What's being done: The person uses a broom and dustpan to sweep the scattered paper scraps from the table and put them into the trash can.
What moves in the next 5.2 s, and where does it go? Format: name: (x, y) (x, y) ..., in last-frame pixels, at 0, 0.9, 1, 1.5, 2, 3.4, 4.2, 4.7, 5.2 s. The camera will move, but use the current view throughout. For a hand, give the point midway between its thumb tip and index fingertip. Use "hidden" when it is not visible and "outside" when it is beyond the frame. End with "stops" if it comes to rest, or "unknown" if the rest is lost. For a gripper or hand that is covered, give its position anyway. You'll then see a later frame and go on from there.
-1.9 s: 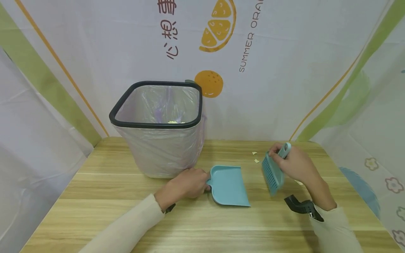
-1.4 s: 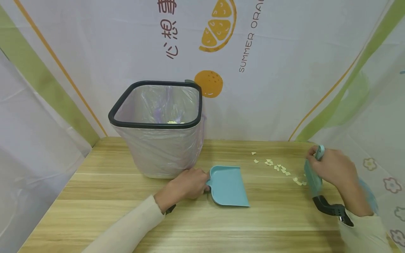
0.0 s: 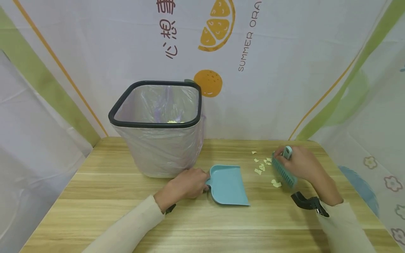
light blue hand broom: (284, 168) (257, 157) (259, 162) (282, 170) (284, 179) (260, 175) (240, 175) (257, 177) (249, 174)
pale yellow paper scraps: (265, 168) (264, 170) (264, 171) (266, 182) (265, 182) (252, 182) (231, 184) stops
right hand: (273, 158) (256, 163) (258, 168) (270, 165) (274, 163) (249, 163) (231, 162) (248, 162) (240, 161)

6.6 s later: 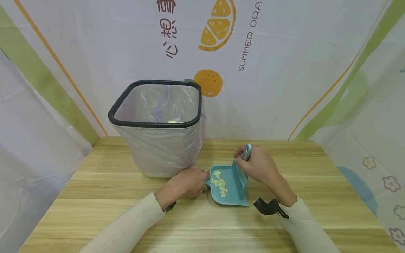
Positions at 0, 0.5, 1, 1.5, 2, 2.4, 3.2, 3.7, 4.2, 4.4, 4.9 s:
light blue dustpan: (227, 186) (227, 185) (227, 185) (226, 181) (228, 176) (228, 179) (229, 179) (229, 170) (232, 162) (234, 159) (236, 151)
light blue hand broom: (240, 175) (254, 173) (255, 175) (255, 174) (255, 174) (256, 175) (256, 175) (258, 175) (256, 188) (256, 187) (254, 181)
pale yellow paper scraps: (220, 184) (219, 183) (219, 182) (219, 180) (219, 176) (219, 178) (220, 178) (220, 169) (222, 161) (223, 159) (225, 151)
left hand: (203, 187) (202, 187) (203, 187) (202, 183) (201, 179) (199, 181) (198, 182) (199, 174) (199, 166) (199, 162) (198, 156)
right hand: (235, 159) (250, 157) (250, 158) (250, 159) (250, 158) (250, 159) (251, 159) (251, 160) (248, 158) (247, 160) (256, 160)

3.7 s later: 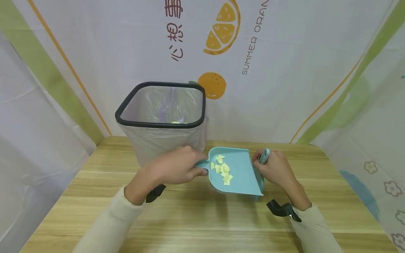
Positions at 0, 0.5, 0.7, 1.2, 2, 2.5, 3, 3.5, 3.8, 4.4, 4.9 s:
light blue dustpan: (232, 171) (235, 163) (237, 160) (240, 152) (237, 133) (221, 116) (201, 106) (180, 104) (170, 103) (161, 94) (167, 87)
light blue hand broom: (259, 176) (257, 189) (257, 188) (256, 183) (256, 178) stops
pale yellow paper scraps: (223, 169) (225, 162) (226, 160) (229, 152) (225, 134) (211, 118) (191, 107) (171, 106) (162, 105) (154, 96) (158, 109)
left hand: (202, 174) (202, 166) (203, 163) (202, 156) (197, 137) (184, 122) (169, 113) (151, 109) (141, 104) (131, 94) (138, 84)

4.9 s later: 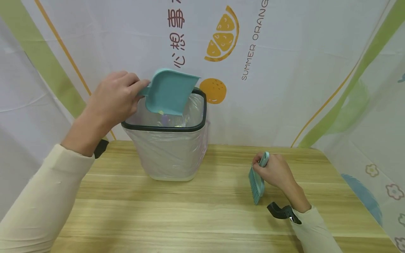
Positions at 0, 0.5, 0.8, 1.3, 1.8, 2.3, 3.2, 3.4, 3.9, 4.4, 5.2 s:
light blue dustpan: (170, 92) (172, 90) (172, 93) (177, 97) (184, 102) (197, 110) (220, 126) (226, 132) (235, 146) (240, 165) (237, 182)
light blue hand broom: (257, 181) (257, 180) (257, 181) (257, 181) (257, 180) (257, 180) (257, 180) (257, 180) (256, 182) (258, 195) (263, 176)
left hand: (142, 89) (143, 91) (144, 96) (146, 102) (153, 107) (163, 116) (183, 128) (189, 134) (197, 146) (204, 164) (208, 182)

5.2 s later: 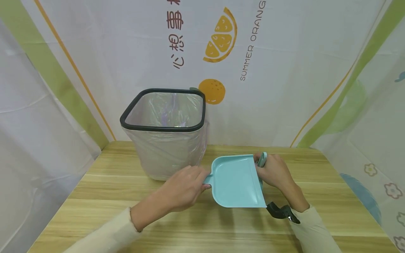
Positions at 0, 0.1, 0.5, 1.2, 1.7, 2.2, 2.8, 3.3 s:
light blue dustpan: (235, 181) (235, 182) (230, 186) (228, 190) (226, 191) (225, 192) (225, 193) hidden
light blue hand broom: (261, 176) (259, 178) (256, 181) (257, 180) (257, 180) (236, 182) (223, 188) hidden
left hand: (207, 181) (206, 183) (204, 187) (203, 190) stops
right hand: (250, 165) (251, 164) (251, 165) (252, 165) (251, 167) (233, 188) (228, 200) unknown

